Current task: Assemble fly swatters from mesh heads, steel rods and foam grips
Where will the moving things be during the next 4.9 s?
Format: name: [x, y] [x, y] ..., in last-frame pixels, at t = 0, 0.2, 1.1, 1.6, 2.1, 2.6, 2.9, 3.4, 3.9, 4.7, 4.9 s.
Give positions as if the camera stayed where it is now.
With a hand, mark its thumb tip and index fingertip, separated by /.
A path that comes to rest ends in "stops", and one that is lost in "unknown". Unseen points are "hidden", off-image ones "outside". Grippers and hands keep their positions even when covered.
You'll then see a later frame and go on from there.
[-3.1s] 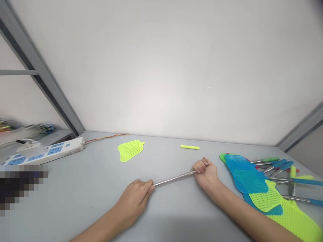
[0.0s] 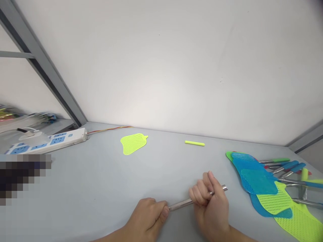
telescopic steel rod: [192, 200] [190, 201] [183, 195] [176, 186] [175, 184] [161, 171] [156, 180] [160, 184] [162, 188] [165, 190] [165, 189]
left hand: [170, 207]/[158, 223] [170, 207]/[159, 224] [169, 207]/[161, 219] [159, 192]/[153, 203] [155, 188]/[151, 200] [142, 162]/[139, 171] [142, 164]/[136, 175] [146, 170]/[137, 181] [148, 176]/[136, 187] [151, 181]/[139, 193] [152, 179]/[140, 191]
right hand: [211, 172]/[211, 192] [208, 174]/[208, 193] [198, 169]/[199, 183] [199, 167]/[197, 180] [197, 167]/[196, 180] [184, 170]/[179, 176] [171, 185]/[163, 195] [172, 186]/[165, 200] [171, 188]/[169, 206] stops

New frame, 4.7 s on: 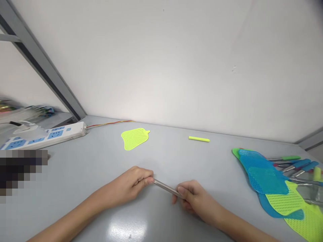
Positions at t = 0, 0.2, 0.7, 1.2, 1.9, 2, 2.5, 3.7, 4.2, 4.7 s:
telescopic steel rod: [169, 188] [169, 187] [168, 183] [167, 177] [168, 176] [169, 176] [168, 178] [168, 178] [172, 172] [174, 170]
left hand: [154, 179]/[142, 191] [155, 177]/[142, 189] [152, 172]/[149, 180] [151, 169]/[150, 168] [150, 165]/[152, 165] [148, 164]/[152, 164] [149, 164]/[148, 172] [149, 165]/[147, 172] [142, 152]/[146, 148] [135, 151]/[135, 140]
right hand: [176, 186]/[174, 204] [176, 185]/[174, 203] [178, 182]/[172, 198] [180, 179]/[174, 194] [181, 178]/[174, 193] [181, 178]/[174, 192] [179, 186]/[174, 196] [178, 185]/[173, 193] [179, 179]/[175, 187] [182, 176]/[176, 183]

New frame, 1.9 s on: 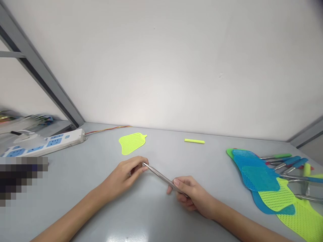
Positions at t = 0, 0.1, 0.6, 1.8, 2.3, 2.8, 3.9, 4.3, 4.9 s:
telescopic steel rod: [164, 178] [164, 178] [164, 180] [164, 180] [167, 174] [170, 172] [175, 170] [177, 170] [179, 168]
neon yellow mesh swatter head: [132, 143] [132, 143] [132, 143] [132, 143] [132, 143] [132, 143] [143, 161] [148, 171] [152, 178]
left hand: [146, 168]/[148, 168] [145, 167]/[149, 167] [145, 167]/[145, 175] [145, 168]/[144, 175] [138, 156]/[143, 152] [133, 155]/[132, 145] unknown
right hand: [176, 179]/[170, 194] [176, 179]/[170, 194] [173, 187]/[170, 197] [173, 186]/[169, 194] [174, 180]/[170, 189] [177, 177]/[172, 185] [180, 173]/[174, 179] [182, 169]/[175, 176] [183, 168]/[176, 175]

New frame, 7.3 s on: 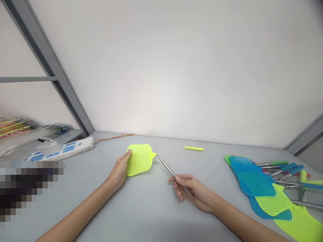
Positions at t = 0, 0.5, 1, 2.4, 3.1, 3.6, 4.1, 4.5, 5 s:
telescopic steel rod: [174, 175] [176, 177] [176, 182] [180, 186] [182, 186] [181, 186] [181, 187] [180, 186] [180, 182]
neon yellow mesh swatter head: [139, 159] [139, 161] [137, 162] [141, 165] [141, 166] [141, 164] [140, 165] [140, 166] [139, 158]
left hand: [134, 151]/[140, 151] [136, 151]/[141, 152] [139, 153]/[143, 154] [142, 158]/[142, 159] [142, 161]/[141, 160] [141, 158]/[140, 159] [137, 155]/[139, 160] [138, 155]/[138, 163] [128, 148]/[136, 151]
right hand: [178, 178]/[171, 182] [180, 181]/[173, 186] [182, 185]/[175, 191] [183, 189]/[173, 187] [185, 188]/[175, 186] [184, 189]/[173, 186] [183, 189]/[173, 187] [182, 188]/[173, 187] [182, 182]/[173, 184]

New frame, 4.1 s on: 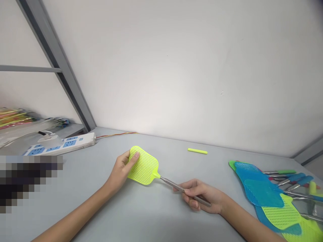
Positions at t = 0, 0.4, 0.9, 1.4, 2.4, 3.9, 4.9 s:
telescopic steel rod: [184, 191] [184, 190] [184, 186] [183, 190] [190, 198] stops
neon yellow mesh swatter head: [143, 165] [143, 165] [142, 158] [138, 164] [142, 183] stops
left hand: [140, 154]/[142, 160] [142, 155]/[140, 162] [131, 146]/[139, 150] [139, 157]/[145, 160] [149, 177]/[150, 179] [148, 165]/[154, 174] [147, 163]/[155, 173]
right hand: [186, 194]/[176, 190] [185, 192]/[175, 190] [186, 186]/[176, 187] [185, 190]/[175, 195] [191, 199]/[185, 208] [191, 197]/[185, 206] [190, 195]/[184, 205]

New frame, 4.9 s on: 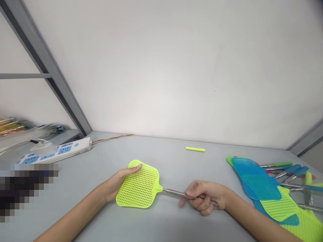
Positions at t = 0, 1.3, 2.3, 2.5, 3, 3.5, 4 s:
neon yellow mesh swatter head: [138, 185] [140, 177] [140, 177] [140, 177] [141, 178] [142, 181] [143, 183]
left hand: [144, 166]/[152, 175] [142, 164]/[151, 171] [143, 164]/[152, 171] [143, 164]/[152, 171] [147, 176]/[154, 171] [149, 179]/[156, 174] [150, 181]/[156, 177]

